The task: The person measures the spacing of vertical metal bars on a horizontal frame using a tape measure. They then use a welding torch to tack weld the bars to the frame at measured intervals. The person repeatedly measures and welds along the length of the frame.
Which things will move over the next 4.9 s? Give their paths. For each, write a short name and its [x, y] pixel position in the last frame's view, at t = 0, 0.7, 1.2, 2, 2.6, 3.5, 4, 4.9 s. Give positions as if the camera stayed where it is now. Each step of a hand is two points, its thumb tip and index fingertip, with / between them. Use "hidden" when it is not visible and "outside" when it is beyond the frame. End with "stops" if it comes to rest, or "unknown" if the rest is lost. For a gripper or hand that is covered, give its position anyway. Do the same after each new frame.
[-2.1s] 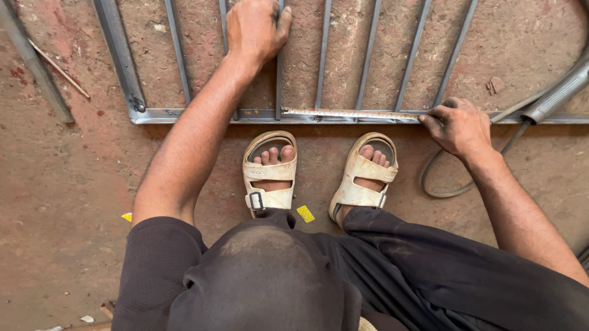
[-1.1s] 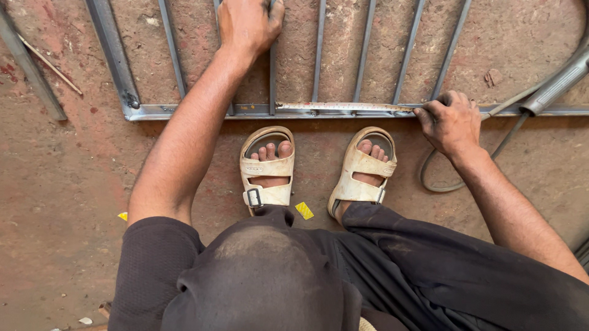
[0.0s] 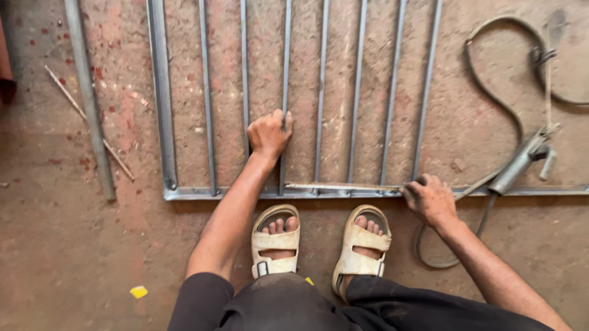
small tape measure: [411, 192] [412, 196] [411, 192] [416, 192] [415, 191] [415, 189] [415, 189] [428, 197]
thin square steel bar: [285, 92] [287, 71] [286, 84] [282, 152] [282, 152] [281, 152] [282, 152] [284, 81]
right hand: [401, 192]/[408, 190] [403, 194]/[410, 192] [403, 194]/[410, 193] [403, 192]/[410, 190] [403, 190]/[410, 189] [403, 190]/[410, 189] [403, 189]/[410, 189] [417, 195]/[420, 190]

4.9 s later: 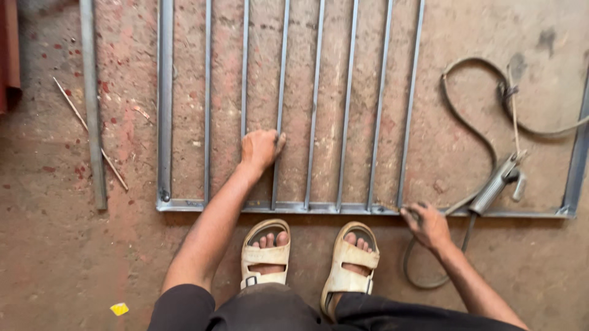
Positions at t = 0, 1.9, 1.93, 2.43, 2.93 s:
small tape measure: [412, 215] [399, 263] stops
welding electrode holder with rod and cable: [497, 185] [485, 219] [475, 220] [429, 225] [427, 227]
thin square steel bar: [281, 99] [278, 173] stops
right hand: [402, 213]/[405, 209] [480, 269]/[478, 208] [480, 269]/[478, 208] [423, 268]/[420, 210] [422, 267]/[416, 212]

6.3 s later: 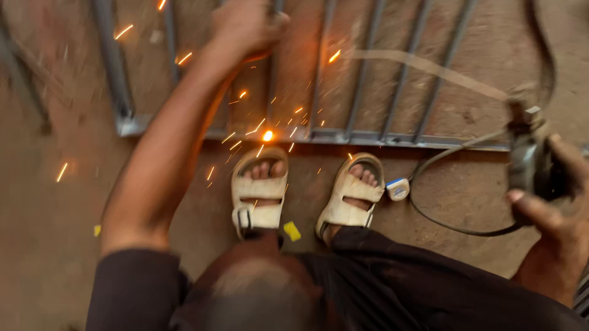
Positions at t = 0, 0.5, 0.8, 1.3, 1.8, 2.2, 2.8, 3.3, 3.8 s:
small tape measure: [398, 189] [398, 189] [398, 189] [395, 192] [404, 162] [424, 132] [430, 144] stops
welding electrode holder with rod and cable: [529, 156] [530, 130] [516, 131] stops
thin square steel bar: [274, 66] [289, 78] stops
thin square steel bar: [248, 56] [248, 56] [248, 56] [248, 56] [248, 56] [248, 56] [246, 84] [247, 89] [251, 88]
left hand: [281, 6]/[271, 3] outside/[276, 16] [277, 8]/[276, 25] [306, 48]/[306, 50] [406, 148]/[397, 144] [295, 70]/[294, 89] [257, 40]/[240, 46] [258, 38]/[246, 40] [259, 38]/[248, 40]
right hand: [508, 191]/[542, 140] [570, 121]/[551, 119] [553, 148]/[558, 145] [398, 205]/[399, 180] [403, 157]/[406, 142] [411, 132]/[412, 122] [415, 143]/[423, 138] [409, 143]/[418, 140] [410, 142]/[419, 139]

